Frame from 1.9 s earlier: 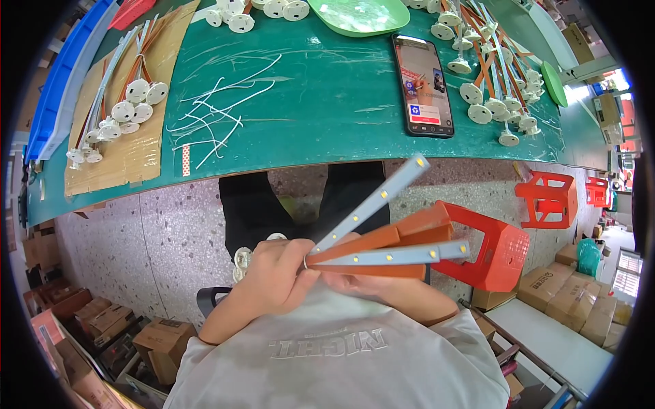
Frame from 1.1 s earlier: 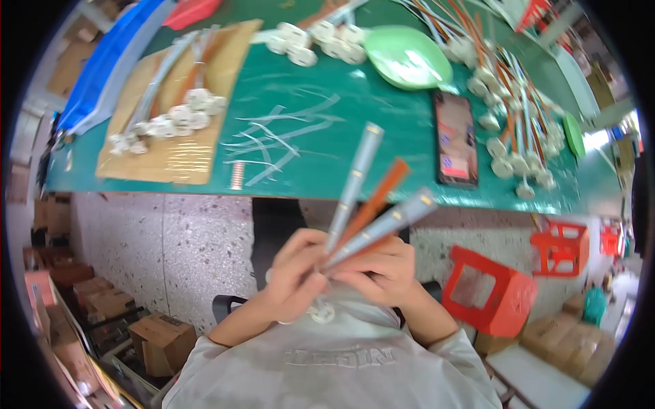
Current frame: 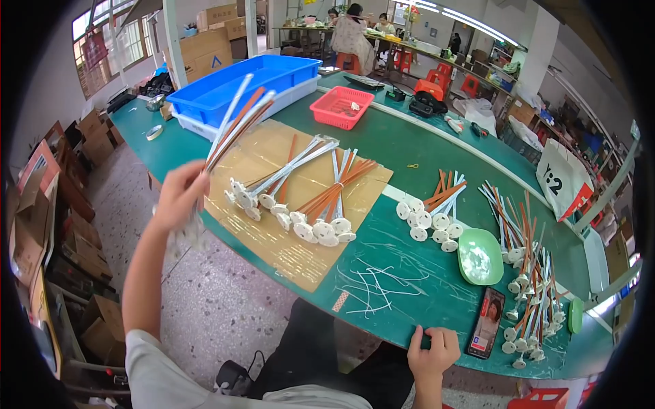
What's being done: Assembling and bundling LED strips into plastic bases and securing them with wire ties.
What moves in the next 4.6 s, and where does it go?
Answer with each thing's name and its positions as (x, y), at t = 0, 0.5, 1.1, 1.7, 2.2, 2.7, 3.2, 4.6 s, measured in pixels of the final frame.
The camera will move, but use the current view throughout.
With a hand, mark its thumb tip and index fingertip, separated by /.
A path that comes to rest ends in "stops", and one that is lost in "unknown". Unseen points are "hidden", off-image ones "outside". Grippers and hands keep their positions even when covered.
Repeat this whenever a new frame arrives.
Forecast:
bundle of LED strips with white bases: (210, 164) (236, 144) stops
bundle of LED strips with white bases: (434, 209) (434, 209) (434, 209) (434, 209) (438, 207) (437, 205) (434, 163) (450, 190)
left hand: (205, 173)/(214, 172) (250, 144)/(245, 146) (239, 165)/(227, 154) (250, 130)/(241, 121) (445, 200)/(428, 185) (437, 203)/(434, 195) (437, 155)/(430, 137) (474, 128)/(462, 135)
right hand: (424, 329)/(429, 334) (431, 335)/(430, 343) (428, 333)/(428, 342) (414, 323)/(422, 334) stops

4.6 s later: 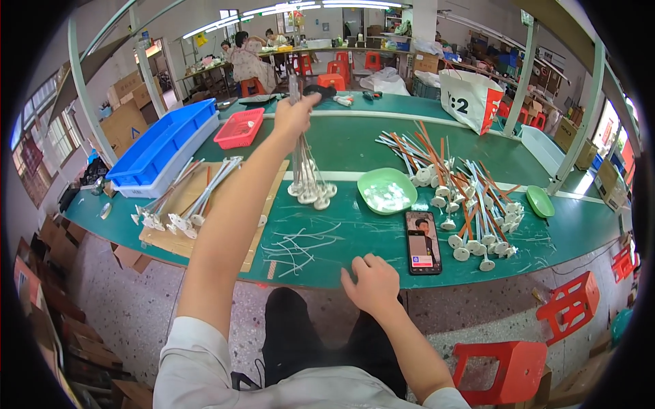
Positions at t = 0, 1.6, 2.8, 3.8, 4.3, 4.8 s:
bundle of LED strips with white bases: (304, 148) (359, 317) (348, 315) (265, 313) (296, 316) (325, 328)
white wire tie: hidden hidden hidden (304, 247) (321, 296) (320, 325)
left hand: (316, 95)/(309, 105) (358, 362)/(369, 335) (344, 339)/(350, 348) (264, 319)/(279, 328) (290, 324)/(318, 323) (316, 331)/(339, 316)
right hand: (348, 271)/(360, 272) (334, 311)/(340, 308) (327, 311)/(335, 301) (317, 243)/(316, 242) (333, 294)/(330, 292) (346, 324)/(341, 323)

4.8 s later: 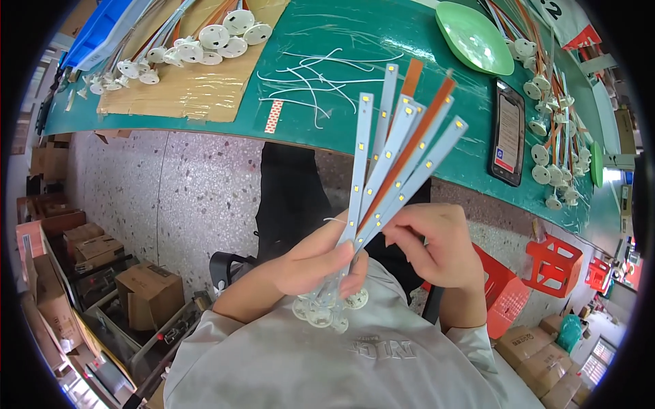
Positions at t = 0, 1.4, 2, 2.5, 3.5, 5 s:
bundle of LED strips with white bases: (358, 225) (370, 228) (370, 237) (381, 229) (393, 212) (387, 214)
white wire tie: (353, 221) (380, 242) (362, 253) (375, 244) (400, 226) (387, 227)
left hand: (351, 240)/(384, 208) (371, 243)/(396, 230) (361, 256)/(400, 238) (380, 245)/(393, 223) (388, 225)/(397, 231) (381, 224)/(383, 233)
right hand: (395, 226)/(389, 226) (388, 254)/(391, 250) (388, 268)/(390, 260) (395, 265)/(373, 244) (394, 235)/(412, 230) (386, 229)/(388, 226)

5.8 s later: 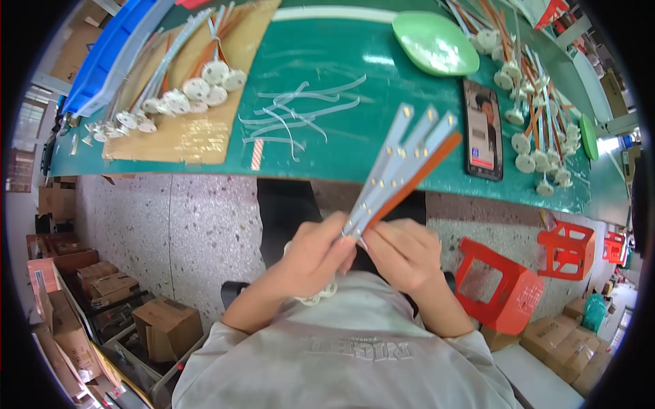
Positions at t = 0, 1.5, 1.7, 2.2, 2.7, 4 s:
bundle of LED strips with white bases: (357, 225) (356, 232) (353, 245) (132, 206) (89, 62) (152, 54)
white wire tie: (358, 238) (352, 240) (341, 258) hidden hidden hidden
left hand: (353, 237)/(355, 239) (347, 251)/(348, 243) (341, 265)/(361, 241) (119, 226)/(152, 211) (100, 34)/(103, 43) (306, 337)/(348, 324)
right hand: (372, 239)/(372, 231) (355, 249)/(355, 247) (341, 259)/(349, 231) (392, 152)/(400, 150) (385, 152)/(396, 149) (483, 193)/(491, 180)

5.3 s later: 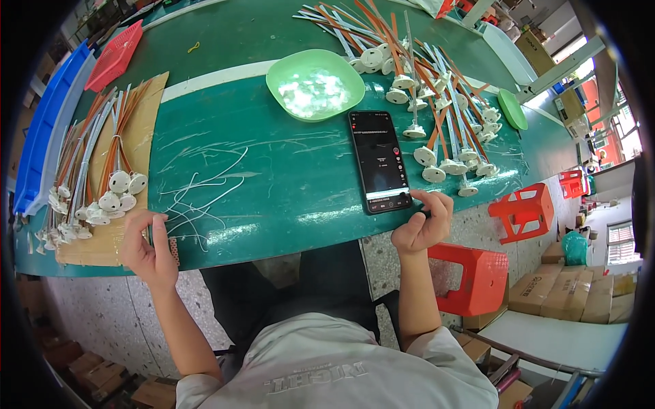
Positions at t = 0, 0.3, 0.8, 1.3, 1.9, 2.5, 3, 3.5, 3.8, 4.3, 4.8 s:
bundle of LED strips with white bases: (414, 80) (414, 80) (409, 71) (409, 68) (471, 43) (292, 120) (236, 149) (250, 133) (243, 142) (257, 297) (262, 285)
left hand: (154, 218)/(158, 221) (167, 228)/(166, 224) (175, 226)/(170, 225) (174, 220)/(169, 217) (170, 215)/(166, 209) (178, 228)/(165, 217) (255, 92)/(255, 99) (340, 13)/outside (405, 56)/(370, 82) (300, 353)/(259, 270) (290, 325)/(290, 304)
right hand: (418, 210)/(421, 191) (484, 153)/(493, 143) (391, 66)/(408, 64) (390, 59)/(408, 48) (464, 36)/(466, 22) (268, 114)/(315, 25) (235, 187)/(248, 132) (209, 181)/(251, 94) (191, 167)/(201, 127) (221, 327)/(223, 312) (227, 308)/(235, 296)

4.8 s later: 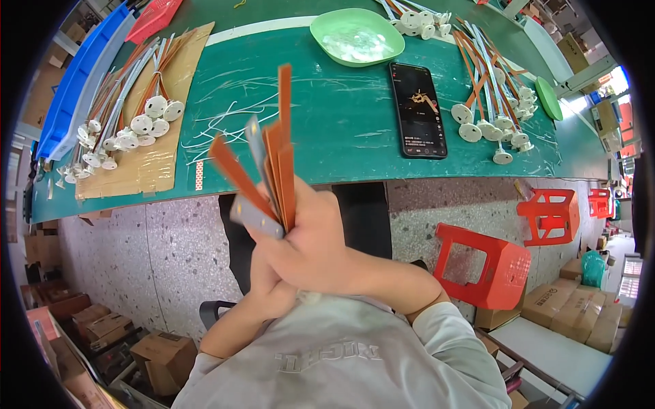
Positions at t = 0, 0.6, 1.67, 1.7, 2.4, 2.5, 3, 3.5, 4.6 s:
bundle of LED strips with white bases: (283, 220) (290, 218) (235, 232) (235, 234) (263, 236) (263, 237) (298, 234) (301, 232) (295, 223)
white wire tie: hidden hidden hidden hidden (261, 110) (270, 126) (288, 232) (286, 240) hidden
left hand: (306, 268)/(310, 244) (287, 258)/(311, 259) (236, 249)/(261, 258) (237, 251)/(262, 260) (263, 255)/(282, 265) (260, 254)/(283, 261) (295, 251)/(319, 236) (300, 248)/(319, 233) (305, 256)/(314, 251)
right hand: (242, 222)/(253, 211) (237, 221)/(243, 204) (262, 127)/(258, 117) (259, 126)/(255, 116) (282, 117)/(285, 113) (291, 133)/(294, 128) (316, 237)/(306, 222) (314, 237)/(303, 226) (293, 259)/(280, 232)

